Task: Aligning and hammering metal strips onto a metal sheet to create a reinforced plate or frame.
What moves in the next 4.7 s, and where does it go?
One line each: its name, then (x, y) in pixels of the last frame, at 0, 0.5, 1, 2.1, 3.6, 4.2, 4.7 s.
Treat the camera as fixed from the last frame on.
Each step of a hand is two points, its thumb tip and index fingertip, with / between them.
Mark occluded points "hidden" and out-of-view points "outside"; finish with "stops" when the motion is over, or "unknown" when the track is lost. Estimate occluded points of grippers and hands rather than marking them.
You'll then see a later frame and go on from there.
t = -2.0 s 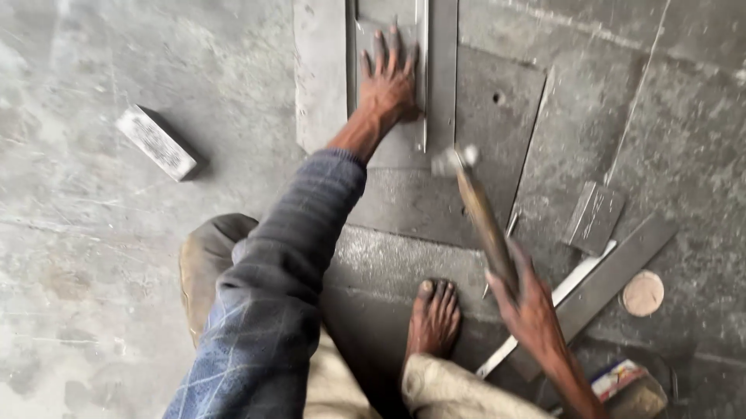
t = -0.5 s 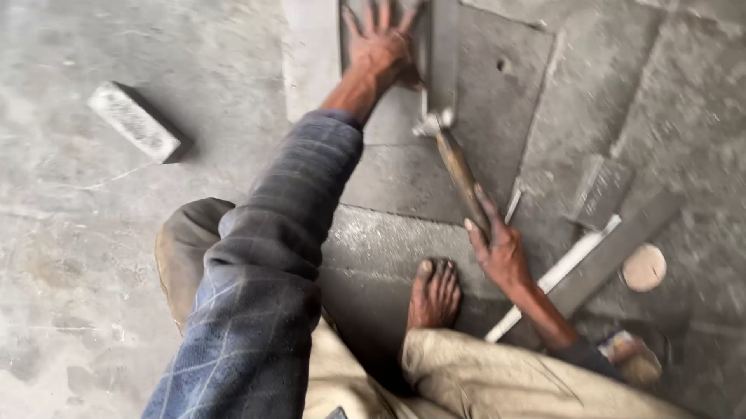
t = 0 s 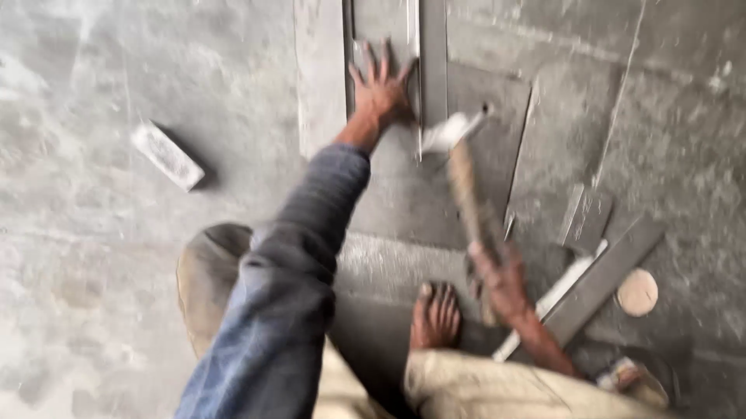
ball-peen hammer with wooden handle: (469, 200) (546, 167) (576, 229) (448, 202) (427, 195) (418, 162) (416, 150)
metal sheet with strips and square cutout: (378, 52) (378, 52) (378, 52) (378, 52) (426, 148) (412, 138) (412, 138)
left hand: (418, 124)/(414, 50) (418, 128)/(418, 51) (420, 126)/(421, 45) (416, 107)/(414, 40) (374, 189)/(366, 99) (367, 188)/(354, 92) (367, 190)/(353, 94)
right hand: (473, 238)/(472, 232) (500, 238)/(491, 246) (482, 244)/(483, 232) (458, 252)/(466, 224) (438, 214)/(432, 214) (432, 179)/(427, 185) (420, 166)/(415, 171)

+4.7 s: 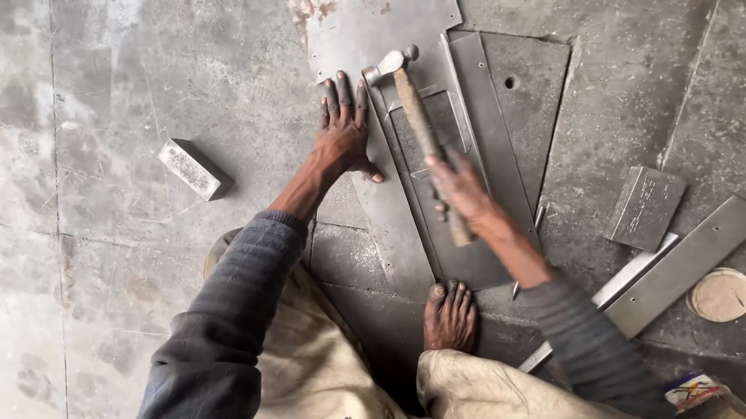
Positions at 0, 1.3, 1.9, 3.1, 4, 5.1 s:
ball-peen hammer with wooden handle: (427, 140) (454, 208) (475, 209) (456, 191) (438, 184) (449, 158)
left hand: (382, 184)/(358, 80) (398, 179)/(360, 78) (400, 174)/(360, 74) (396, 173)/(358, 73) (388, 181)/(350, 78) (392, 175)/(356, 72)
right hand: (429, 159)/(429, 161) (462, 241)/(478, 236) (468, 247)/(488, 238) (464, 230)/(483, 223) (449, 223)/(467, 212) (446, 200)/(466, 192)

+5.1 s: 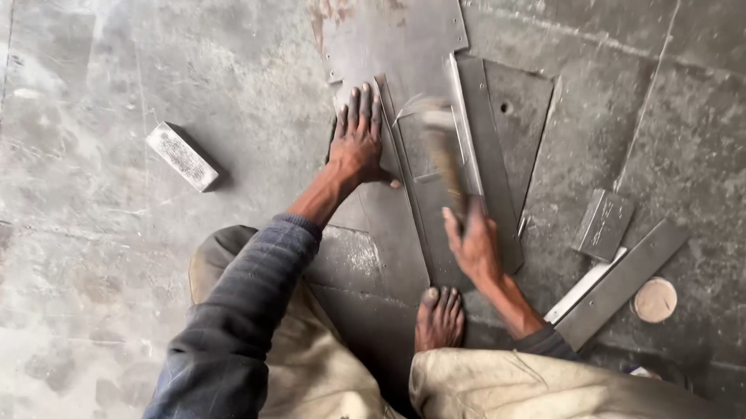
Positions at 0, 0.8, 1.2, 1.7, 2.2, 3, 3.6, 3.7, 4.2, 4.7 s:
ball-peen hammer with wooden handle: (452, 180) (437, 165) (443, 116) (442, 125) (454, 160) (458, 142) (452, 153) (446, 168) (449, 137) (429, 122)
metal sheet with strips and square cutout: (427, 137) (427, 137) (416, 108) (424, 101) (426, 107) (428, 97) (421, 88) (414, 90) (423, 93) (406, 92)
left hand: (395, 194)/(371, 99) (397, 193)/(372, 100) (390, 163)/(370, 76) (393, 177)/(380, 85) (395, 176)/(380, 84) (385, 179)/(373, 88) (381, 175)/(365, 83) (380, 174)/(363, 81) (386, 171)/(361, 99) (383, 172)/(358, 106)
right hand: (450, 217)/(466, 212) (448, 200)/(469, 191) (451, 165)/(462, 125) (450, 161)/(455, 122) (458, 175)/(466, 140) (451, 160)/(455, 135) (441, 189)/(460, 151) (442, 193)/(459, 150) (425, 177)/(451, 137) (424, 155)/(443, 105)

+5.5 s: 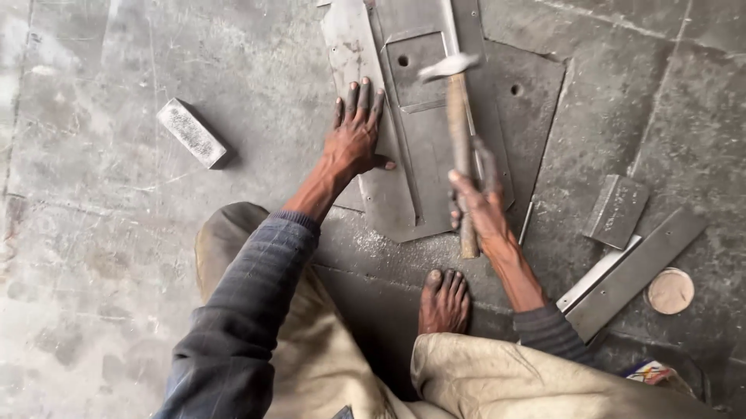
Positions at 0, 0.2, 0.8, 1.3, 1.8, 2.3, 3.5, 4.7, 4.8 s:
ball-peen hammer with wooden handle: (460, 151) (447, 166) (451, 194) (443, 147) (446, 140) (459, 151) (470, 240) (559, 301) (554, 290)
metal sheet with strips and square cutout: (420, 68) (420, 68) (420, 68) (420, 68) (420, 68) (420, 68) (420, 68) (452, 64) (441, 56)
thin metal punch rod: (523, 233) (523, 233) (523, 233) (523, 233) (523, 233) (523, 233) (523, 233) (523, 233) (539, 238)
left hand: (394, 170)/(378, 85) (394, 167)/(380, 82) (393, 167)/(380, 81) (397, 159)/(368, 99) (392, 142)/(368, 106) (384, 142)/(371, 107) (387, 136)/(382, 100) (367, 48)/(377, 29) outside
right hand: (446, 174)/(469, 137) (443, 190)/(464, 147) (450, 213)/(474, 172) (451, 191)/(451, 147) (438, 166)/(456, 136) (438, 182)/(461, 144) (465, 293)/(477, 255) (543, 332)/(563, 302) (540, 330)/(561, 302)

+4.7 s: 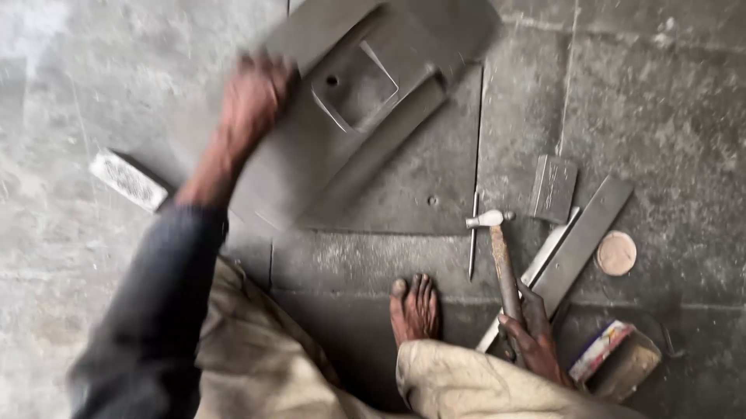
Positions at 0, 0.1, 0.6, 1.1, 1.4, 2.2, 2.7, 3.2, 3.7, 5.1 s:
ball-peen hammer with wooden handle: (507, 285) (499, 277) (526, 303) (403, 164) (383, 145) (395, 150) (376, 175) (397, 180) (386, 170) (357, 158)
metal sheet with strips and square cutout: (353, 87) (341, 82) (298, 89) (329, 126) (308, 140) stops
thin metal punch rod: (473, 235) (470, 230) (498, 230) stops
left hand: (279, 85)/(285, 66) (273, 41)/(271, 27) (284, 109)/(264, 115) (304, 157)/(279, 95) (309, 173)/(280, 95) (316, 165)/(286, 89) (312, 159)/(277, 79) (315, 158)/(280, 80) (314, 166)/(278, 89) (307, 173)/(274, 92)
right hand: (498, 319)/(511, 286) (495, 317)/(508, 286) (516, 344)/(541, 313) (405, 213)/(421, 187) (386, 191)/(401, 173) (386, 206)/(401, 193) (386, 213)/(404, 205) (395, 220)/(415, 212) (395, 213)/(410, 203) (376, 198)/(392, 174)

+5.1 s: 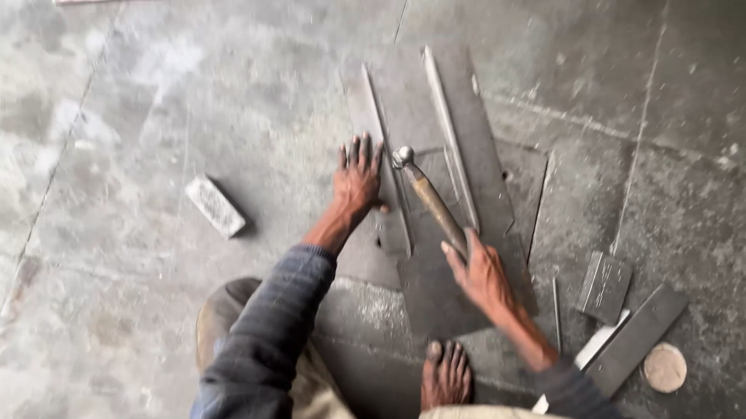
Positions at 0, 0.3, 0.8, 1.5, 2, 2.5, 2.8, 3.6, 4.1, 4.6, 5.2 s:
ball-peen hammer with wooden handle: (437, 207) (450, 205) (432, 206) (466, 202) (441, 175) (448, 203) (454, 211) (464, 249) (457, 252) (475, 251) (477, 279)
metal sheet with strips and square cutout: (427, 184) (427, 184) (427, 184) (473, 242) (522, 206) (530, 196) (530, 189) stops
left hand: (385, 211)/(378, 137) (385, 215)/(376, 141) (385, 217)/(378, 143) (374, 200)/(359, 132) (371, 186)/(359, 116) (367, 172)/(355, 99) (365, 172)/(351, 98) (363, 173)/(357, 104) (391, 208)/(377, 137) (385, 204)/(369, 135) (385, 202)/(372, 133)
right hand: (449, 247)/(466, 230) (451, 242)/(465, 236) (446, 243)/(458, 238) (459, 209)/(467, 184) (440, 182)/(444, 162) (446, 212)/(452, 184) (456, 224)/(461, 195) (456, 265)/(467, 228) (459, 266)/(469, 231) (469, 279)/(475, 246) (474, 298)/(491, 267)

